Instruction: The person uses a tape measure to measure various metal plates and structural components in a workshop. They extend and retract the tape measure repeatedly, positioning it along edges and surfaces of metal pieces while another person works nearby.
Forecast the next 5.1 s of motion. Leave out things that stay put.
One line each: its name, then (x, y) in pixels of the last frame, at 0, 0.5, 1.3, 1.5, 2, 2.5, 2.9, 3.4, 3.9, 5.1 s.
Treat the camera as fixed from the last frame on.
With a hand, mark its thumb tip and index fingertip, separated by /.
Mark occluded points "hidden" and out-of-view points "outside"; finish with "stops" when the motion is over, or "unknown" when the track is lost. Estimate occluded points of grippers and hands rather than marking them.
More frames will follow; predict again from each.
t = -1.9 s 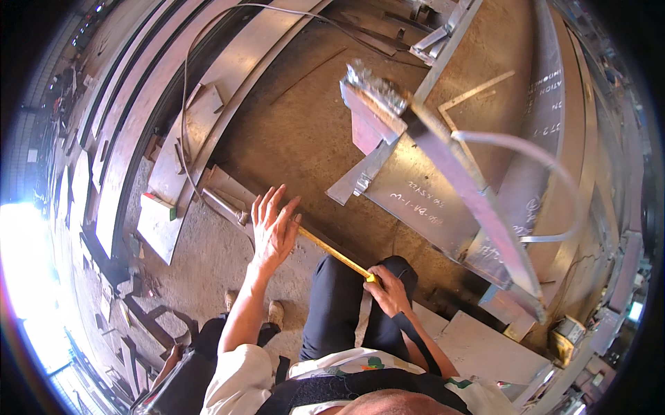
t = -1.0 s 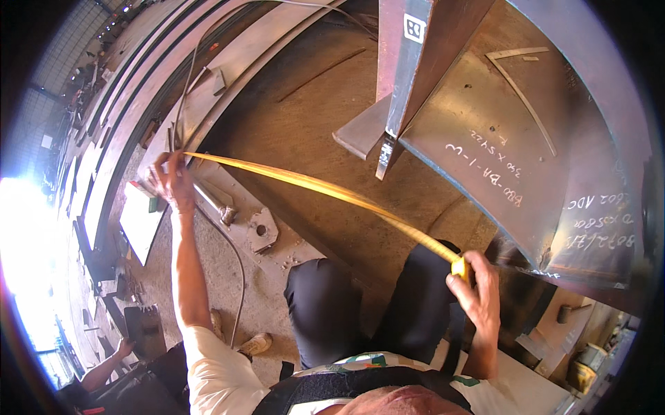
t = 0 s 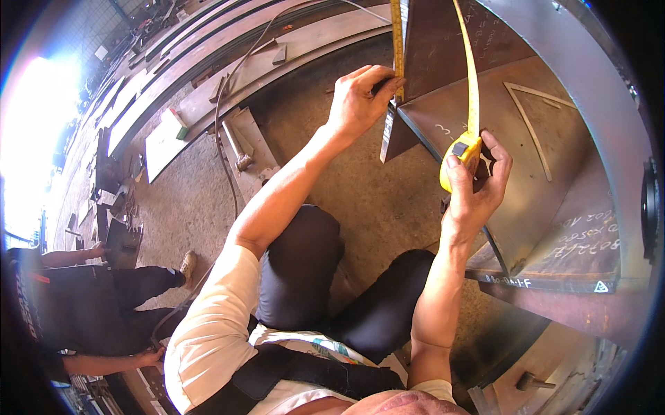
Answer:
yellow tape measure: (460, 161) (466, 177) (465, 172) (463, 170) (460, 170) (460, 170) (462, 170) (466, 200) (366, 177) (333, 179)
steel hammer with pipe handle: (235, 145) (235, 145) (235, 145) (235, 145) (235, 145) (235, 145) (235, 145) (235, 145) (235, 145) (240, 168)
left hand: (401, 82)/(396, 77) (404, 90)/(396, 87) (403, 86)/(395, 82) (402, 85)/(393, 82) (400, 88)/(392, 85) (400, 90)/(393, 85) (402, 89)/(394, 83) (396, 71)/(383, 64) (214, 136)/(197, 125) (233, 177)/(240, 178)
right hand: (452, 156)/(483, 132) (464, 173)/(490, 146) (468, 170)/(493, 149) (467, 170)/(491, 147) (464, 171)/(488, 146) (464, 173)/(488, 146) (464, 172)/(487, 146) (486, 207)/(482, 150) (360, 174)/(367, 142) (317, 180)/(326, 157)

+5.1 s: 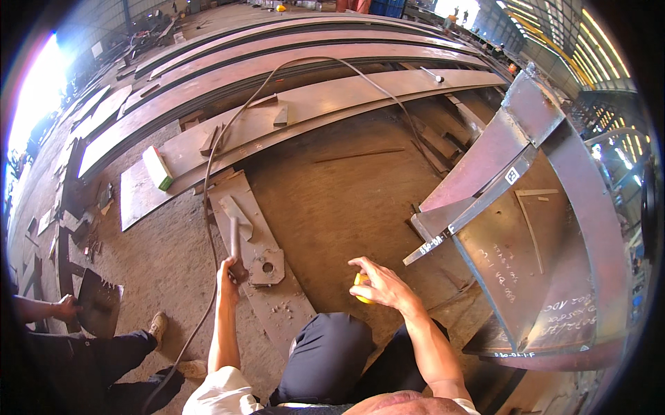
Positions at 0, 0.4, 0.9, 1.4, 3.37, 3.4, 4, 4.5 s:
yellow tape measure: (364, 287) (328, 288) (332, 300) (365, 286) (325, 290) (325, 291) (333, 292) (327, 288)
steel hammer with pipe handle: (236, 249) (278, 264) (365, 274) (388, 250) (499, 355) (494, 348) (513, 366) (452, 321)
left hand: (230, 260)/(236, 260) (245, 284)/(254, 284) (373, 289)/(347, 264) (352, 263)/(336, 247) (296, 266)/(329, 266) (295, 266)/(329, 267) (308, 263)/(340, 269) (305, 261)/(336, 265)
right hand: (351, 290)/(353, 263) (314, 285)/(311, 247) (306, 278)/(308, 258) (364, 244)/(365, 226) (552, 364)/(556, 332) (550, 361)/(553, 329) (555, 367)/(554, 342) (446, 324)/(445, 317)

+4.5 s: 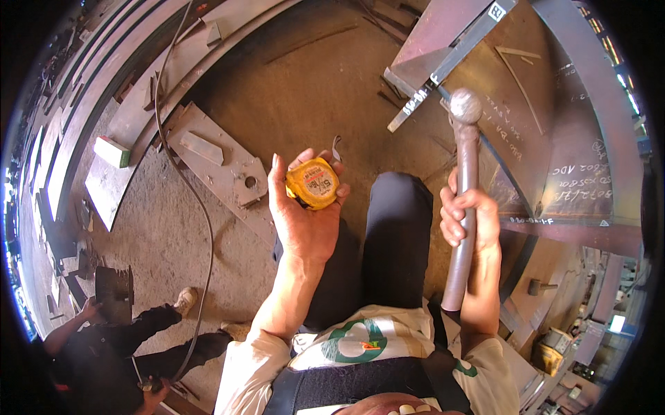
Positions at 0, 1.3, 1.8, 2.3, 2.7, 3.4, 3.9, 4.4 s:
yellow tape measure: (313, 183) (343, 176) (368, 163) (375, 158) (401, 161) (478, 205) (521, 175) (496, 174)
steel hammer with pipe handle: (467, 192) (521, 144) (502, 119) (514, 100) (519, 92) stops
left hand: (277, 160)/(314, 153) (309, 157)/(341, 149) (339, 143)/(367, 140) (347, 142)/(373, 133) (369, 136)/(383, 130) (117, 184)/(112, 179) (307, 154)/(307, 140) (441, 83)/(429, 80)
right hand: (461, 197)/(457, 188) (515, 127)/(527, 112) (498, 100)/(517, 81) (509, 66)/(518, 65) (402, 216)/(422, 159) (466, 217)/(477, 183) (535, 166)/(536, 137) (509, 175)/(513, 145)

